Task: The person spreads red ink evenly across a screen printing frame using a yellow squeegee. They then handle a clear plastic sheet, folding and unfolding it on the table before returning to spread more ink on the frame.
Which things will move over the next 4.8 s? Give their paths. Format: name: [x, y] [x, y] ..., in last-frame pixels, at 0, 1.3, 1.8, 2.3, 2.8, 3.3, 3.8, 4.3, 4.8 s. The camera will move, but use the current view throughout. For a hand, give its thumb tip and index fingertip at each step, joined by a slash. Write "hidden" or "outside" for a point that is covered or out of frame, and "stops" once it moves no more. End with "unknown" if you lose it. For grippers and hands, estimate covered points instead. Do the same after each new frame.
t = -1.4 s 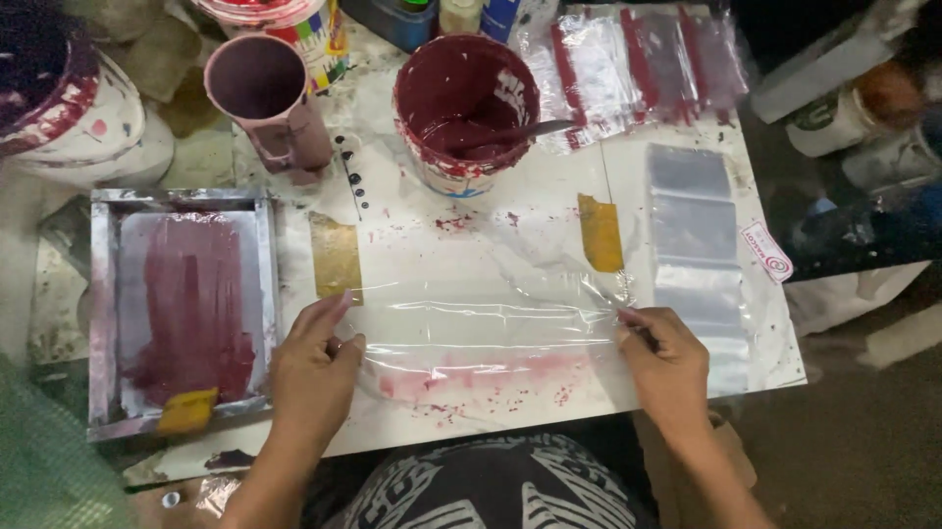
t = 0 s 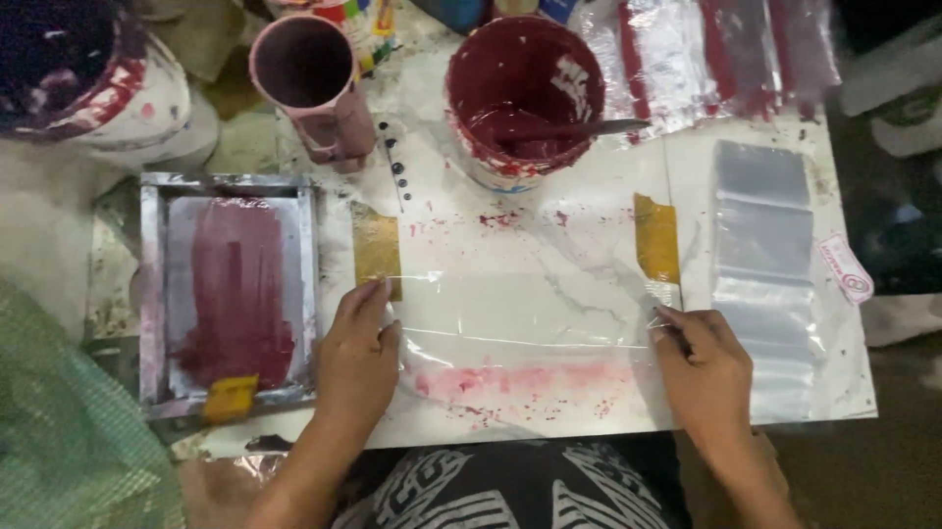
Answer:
left hand: [390, 324]/[385, 283] [374, 332]/[374, 309] [456, 355]/[443, 309] [476, 374]/[451, 309] [449, 349]/[412, 288] [450, 340]/[401, 279] [467, 364]/[433, 294] [463, 364]/[423, 297] [470, 369]/[426, 300]
right hand: [662, 333]/[663, 311] [661, 337]/[659, 313] [669, 336]/[674, 310] [617, 348]/[618, 309] [612, 347]/[618, 306] [606, 351]/[615, 311] [607, 353]/[616, 310] [606, 352]/[616, 312] [615, 348]/[626, 314]

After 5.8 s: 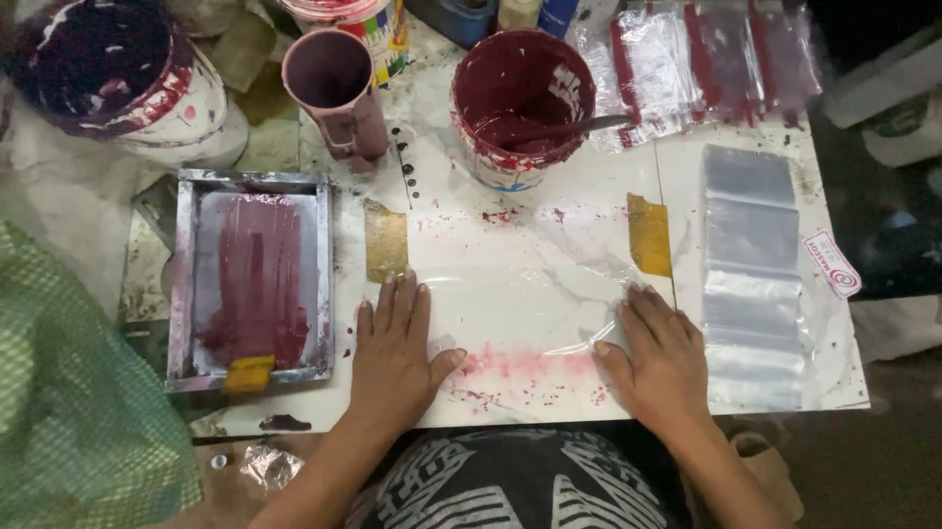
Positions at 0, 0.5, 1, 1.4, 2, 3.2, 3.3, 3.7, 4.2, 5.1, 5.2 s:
clear plastic sheet: [521, 309] [520, 308] [520, 306] [520, 302] [518, 302] [519, 301] [520, 301] [503, 304] stops
left hand: [464, 352]/[423, 293] [476, 358]/[438, 298] [492, 331]/[454, 272] [490, 338]/[448, 274] [494, 341]/[447, 271] [486, 340]/[442, 272] [481, 336]/[439, 270] [409, 291]/[379, 246] [411, 272]/[404, 246] [495, 198]/[450, 148] [495, 200]/[448, 148]
right hand: [599, 342]/[620, 305] [617, 340]/[632, 304] [572, 338]/[591, 285] [575, 341]/[595, 285] [621, 319]/[647, 269] [603, 321]/[620, 285] [607, 319]/[622, 285] [624, 321]/[646, 279] [584, 290]/[592, 247] [607, 103]/[602, 86] [600, 110]/[593, 96]

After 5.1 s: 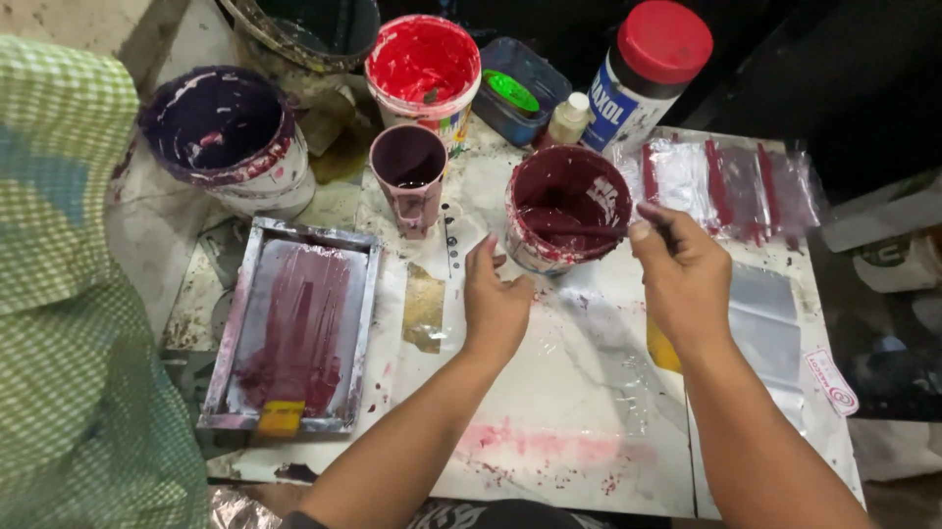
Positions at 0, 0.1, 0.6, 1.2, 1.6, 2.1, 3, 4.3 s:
metal screen printing frame: [297, 326] [297, 326] [297, 326] [297, 326] [306, 318] [330, 337] [577, 392] [576, 394]
yellow squeegee: [281, 417] [281, 417] [281, 417] [281, 417] [281, 417] [308, 454] [586, 491] [586, 491]
metal stirring spatula: [601, 231] [600, 228] [607, 199] [612, 209] [623, 226] stops
left hand: [532, 285]/[496, 234] [531, 286]/[493, 235] [563, 287]/[512, 227] [471, 322]/[432, 270] [248, 339]/[221, 334] [247, 383]/[234, 381] [520, 415]/[504, 421] [524, 421]/[504, 434]
right hand: [643, 224]/[639, 208] [636, 227]/[630, 214] [611, 202]/[617, 206] [627, 199]/[637, 204] [669, 224]/[704, 204] [503, 418]/[499, 399] [658, 486]/[651, 460] [657, 487]/[654, 457]

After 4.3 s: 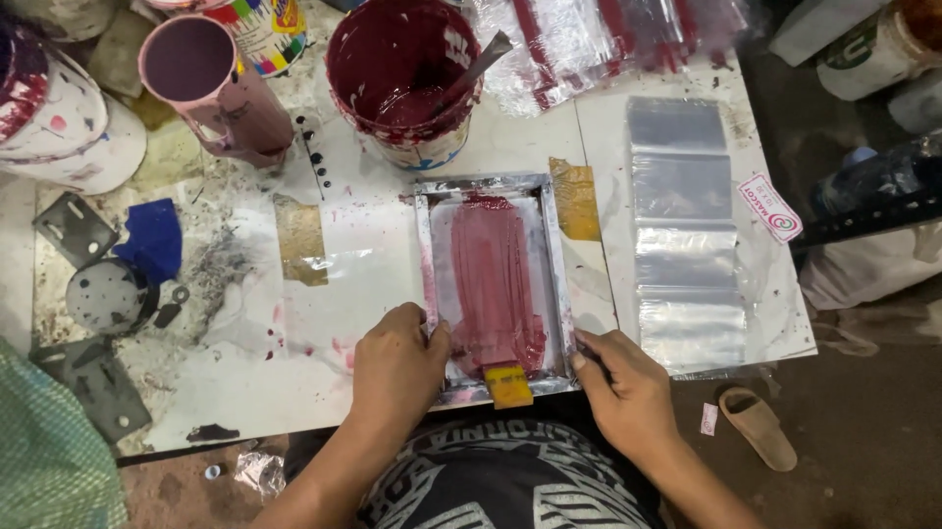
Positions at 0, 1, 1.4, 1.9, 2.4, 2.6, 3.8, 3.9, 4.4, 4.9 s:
left hand: [439, 328]/[418, 345] [436, 328]/[417, 336] [438, 328]/[416, 339] [437, 329]/[416, 340] [436, 329]/[414, 346] [437, 328]/[417, 341] [456, 316]/[431, 286] [465, 326]/[437, 283] [457, 385]/[434, 277] [458, 397]/[435, 275]
right hand: [578, 360]/[575, 332] [580, 366]/[576, 342] [579, 363]/[578, 342] [580, 365]/[576, 340] [578, 365]/[576, 342] [579, 365]/[575, 342] [568, 338]/[566, 336] [564, 335]/[564, 332] [565, 346]/[566, 327] [560, 345]/[564, 330]

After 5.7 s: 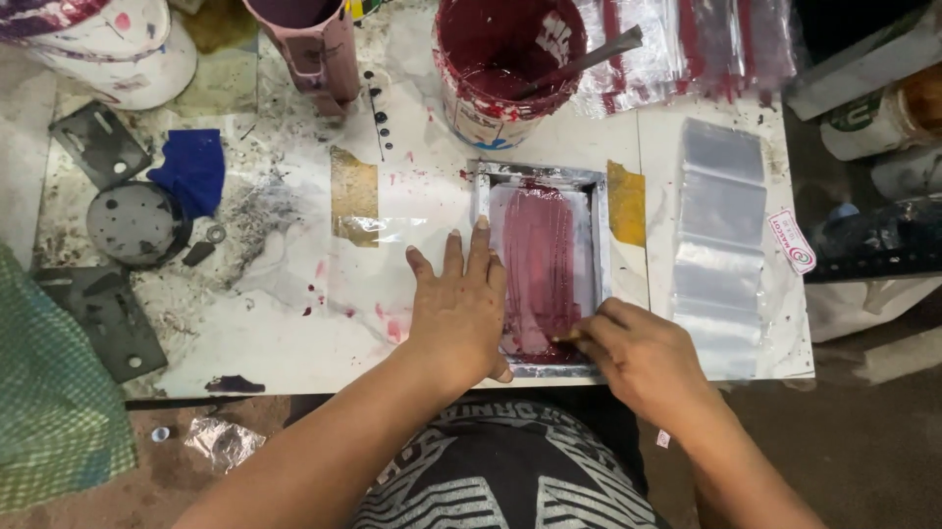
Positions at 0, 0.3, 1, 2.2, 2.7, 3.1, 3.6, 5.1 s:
yellow squeegee: [568, 339] [556, 339] [562, 349] [566, 332] [572, 309] [563, 330] [567, 286] [635, 315]
right hand: [581, 342]/[579, 335] [562, 343]/[569, 337] [570, 354]/[572, 350] [573, 337]/[571, 327] [580, 312]/[581, 302] [568, 332]/[569, 327] [575, 288]/[577, 280] [662, 313]/[646, 316]

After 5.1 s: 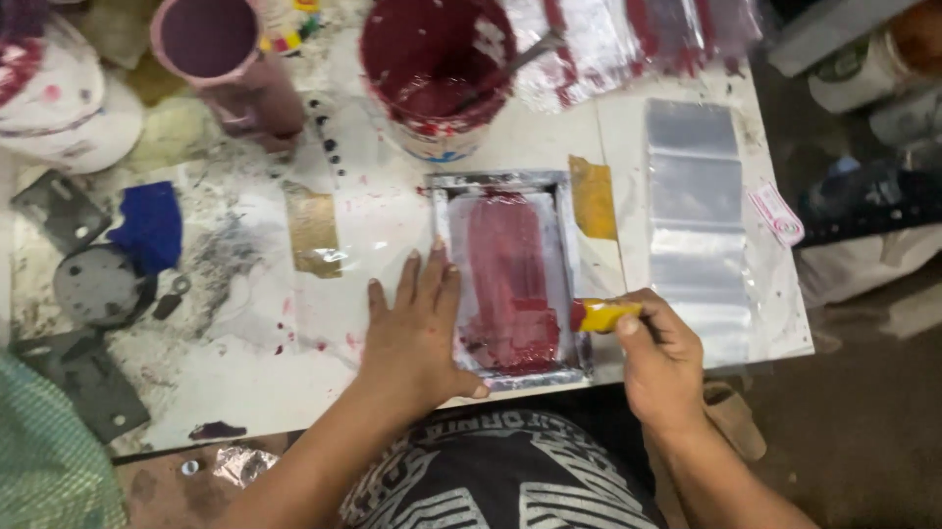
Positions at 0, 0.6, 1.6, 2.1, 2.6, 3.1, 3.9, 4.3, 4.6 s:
yellow squeegee: [603, 314] [578, 362] [494, 218] [497, 207] [505, 307] [501, 212] [517, 367] [531, 335] [532, 288]
right hand: [628, 310]/[615, 314] [598, 375]/[588, 351] [501, 226]/[505, 225] [515, 216]/[514, 205] [519, 308]/[508, 299] [506, 220]/[510, 217] [551, 368]/[525, 361] [549, 350]/[538, 338] [543, 292]/[549, 280]

